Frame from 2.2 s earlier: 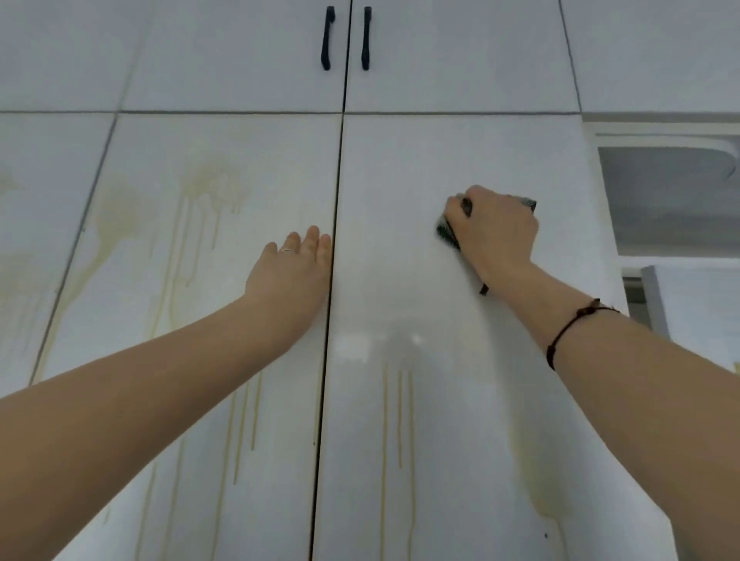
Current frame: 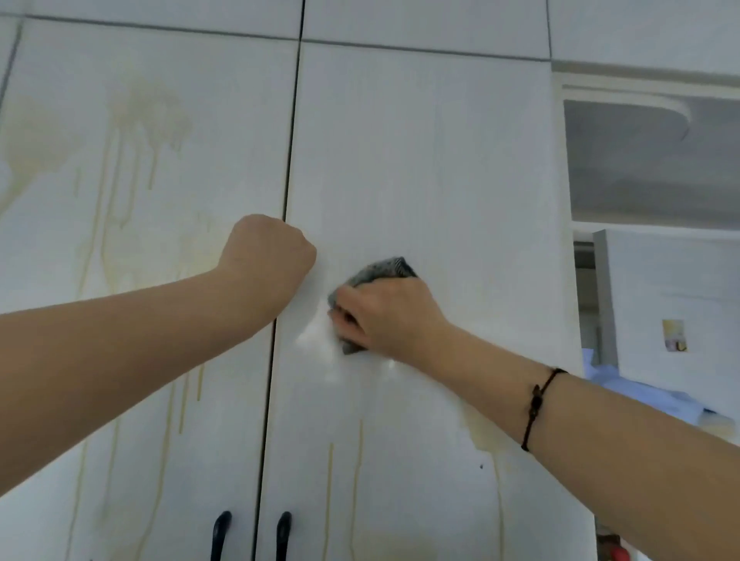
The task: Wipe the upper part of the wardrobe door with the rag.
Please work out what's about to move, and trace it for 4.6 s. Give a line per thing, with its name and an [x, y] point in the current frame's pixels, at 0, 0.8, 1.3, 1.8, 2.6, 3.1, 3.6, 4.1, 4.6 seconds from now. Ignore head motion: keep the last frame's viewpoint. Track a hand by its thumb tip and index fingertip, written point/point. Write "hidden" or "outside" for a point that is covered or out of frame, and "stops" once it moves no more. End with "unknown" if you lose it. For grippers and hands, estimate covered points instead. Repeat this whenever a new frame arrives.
grey-green cleaning rag: [368, 289] [555, 225] [526, 351] [454, 380] [361, 435] [274, 459] [301, 439] [341, 529] [341, 552]
right hand: [340, 303]/[359, 309] [536, 208]/[549, 227] [498, 353]/[519, 375] [421, 380]/[443, 402] [329, 466]/[355, 465] [242, 522]/[262, 497] [260, 482]/[283, 468] outside outside

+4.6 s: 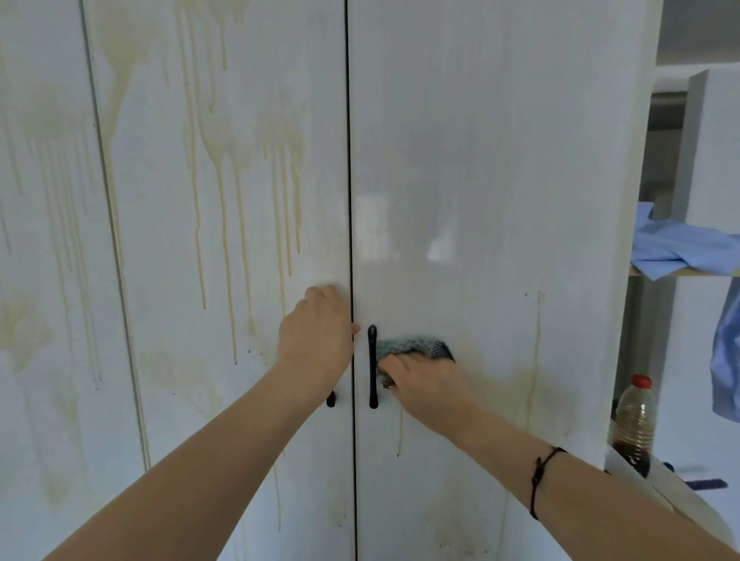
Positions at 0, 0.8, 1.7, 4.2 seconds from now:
grey-green cleaning rag: [413, 352] [551, 242] [516, 338] [517, 436]
left hand: [351, 319]/[326, 307] [323, 363]/[329, 361] [333, 359]/[335, 356] [331, 355]/[337, 356]
right hand: [393, 377]/[393, 372] [520, 244]/[528, 250] [492, 351]/[509, 359] [487, 434]/[504, 456]

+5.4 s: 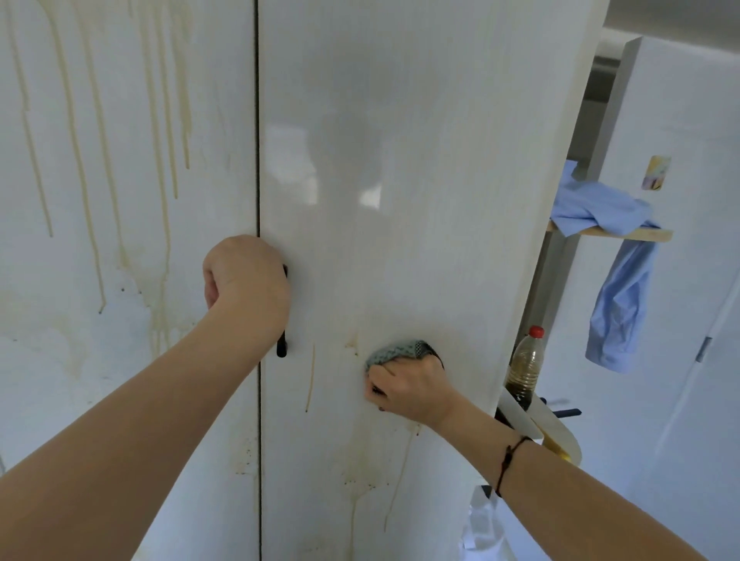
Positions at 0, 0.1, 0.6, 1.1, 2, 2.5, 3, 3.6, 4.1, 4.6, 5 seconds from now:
grey-green cleaning rag: [400, 356] [416, 319] [359, 375] [319, 391] [262, 374] [299, 407] [313, 449] [353, 451] [375, 383] [450, 368] [465, 394]
left hand: [236, 305]/[248, 305] [233, 305]/[248, 307] [233, 306]/[244, 305] [217, 314]/[229, 284] [222, 278]/[220, 277] [223, 280]/[223, 288] [219, 283]/[218, 297] [288, 326]/[224, 323] [285, 326]/[219, 331] [283, 326]/[228, 335] [289, 331]/[236, 329]
right hand: [374, 367]/[390, 380] [391, 323]/[407, 340] [336, 401]/[351, 405] [296, 417]/[303, 410] [240, 396]/[262, 342] [275, 435]/[277, 385] [286, 489]/[288, 478] [344, 487]/[336, 475] [363, 385]/[357, 386] [436, 373]/[432, 369] [447, 398]/[444, 411]

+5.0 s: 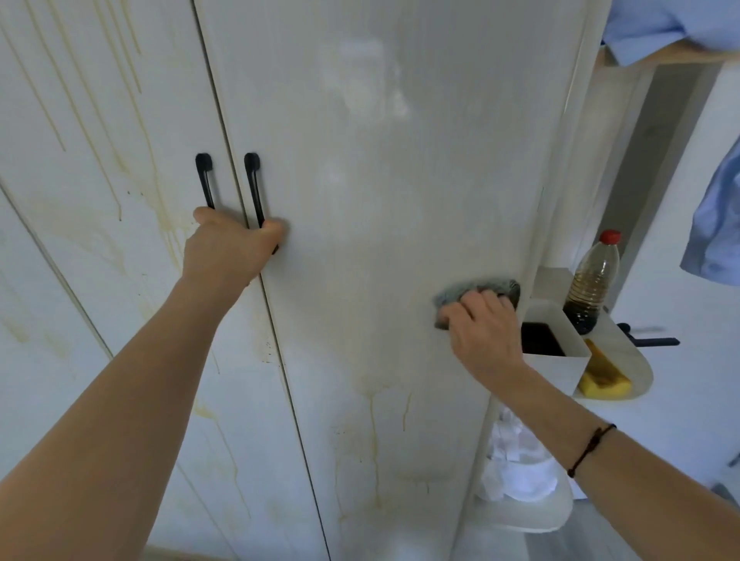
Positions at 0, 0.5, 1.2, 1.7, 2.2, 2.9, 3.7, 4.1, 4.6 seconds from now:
grey-green cleaning rag: [476, 297] [480, 368] [453, 273] [334, 234] [302, 331] [287, 322] [304, 315] [314, 362] [310, 347]
left hand: [274, 227]/[228, 227] [271, 231]/[224, 230] [272, 227]/[221, 231] [271, 225]/[223, 229] [270, 226]/[218, 233] [206, 299]/[221, 253] [223, 325]/[230, 279] [243, 342]/[237, 313] [248, 344]/[239, 316]
right hand: [454, 302]/[452, 316] [469, 377]/[466, 387] [446, 282]/[437, 296] [315, 253]/[305, 258] [281, 344]/[279, 354] [261, 340]/[263, 338] [272, 307]/[284, 297] [285, 349]/[299, 359] [283, 332]/[294, 343]

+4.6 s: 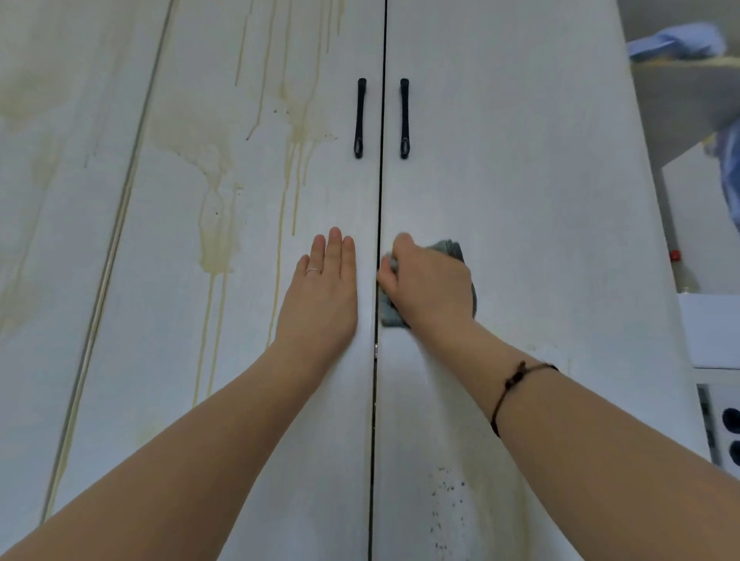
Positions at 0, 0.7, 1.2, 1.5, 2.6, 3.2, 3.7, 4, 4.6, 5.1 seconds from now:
grey-green cleaning rag: [425, 275] [580, 310] [429, 309] [523, 321] [535, 447] [485, 236] [449, 547] [449, 387] [438, 549] [498, 389]
left hand: [334, 282]/[338, 234] [342, 294]/[342, 236] [343, 299]/[341, 238] [338, 302]/[341, 238] [341, 307]/[340, 246] [343, 308]/[339, 252] [344, 343]/[344, 282] [340, 354]/[344, 299] [341, 356]/[345, 301] [340, 361]/[348, 304]
right hand: [392, 255]/[407, 264] [567, 275]/[576, 289] [396, 294]/[406, 300] [496, 299]/[505, 307] [495, 438]/[501, 445] [471, 200]/[476, 213] [406, 545]/[417, 555] [407, 373]/[419, 380] [391, 548]/outside [475, 358]/[481, 368]

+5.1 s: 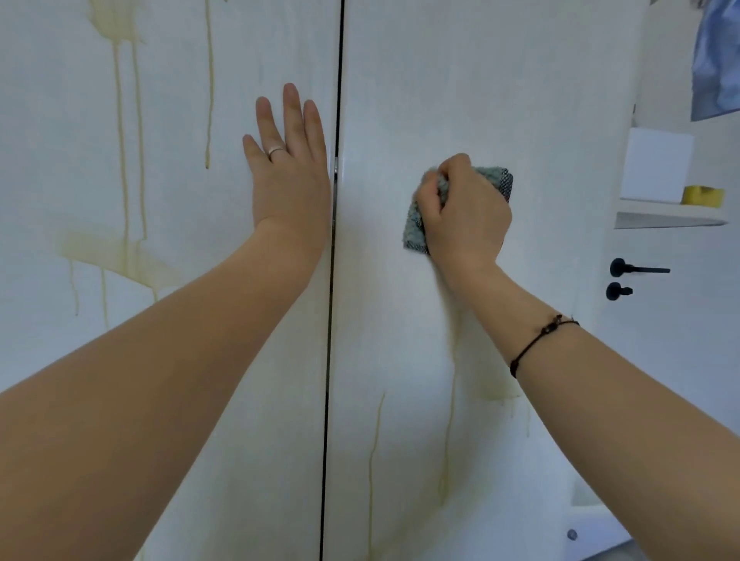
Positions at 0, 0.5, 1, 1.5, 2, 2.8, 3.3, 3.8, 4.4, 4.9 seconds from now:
grey-green cleaning rag: [457, 205] [435, 389] [486, 248] [488, 407] [536, 275] [567, 317] [504, 166] [387, 426] [491, 172] [352, 438]
left hand: [297, 175]/[305, 99] [297, 213]/[305, 145] [291, 225]/[303, 151] [299, 279]/[310, 221] unknown
right hand: [439, 172]/[443, 186] [399, 380]/[406, 387] [464, 221]/[470, 230] [458, 390]/[462, 396] [510, 254]/[517, 260] [552, 292]/[554, 296] [491, 133]/[492, 143] [351, 431]/[356, 444] [476, 128]/[480, 144] [323, 422]/[327, 442]

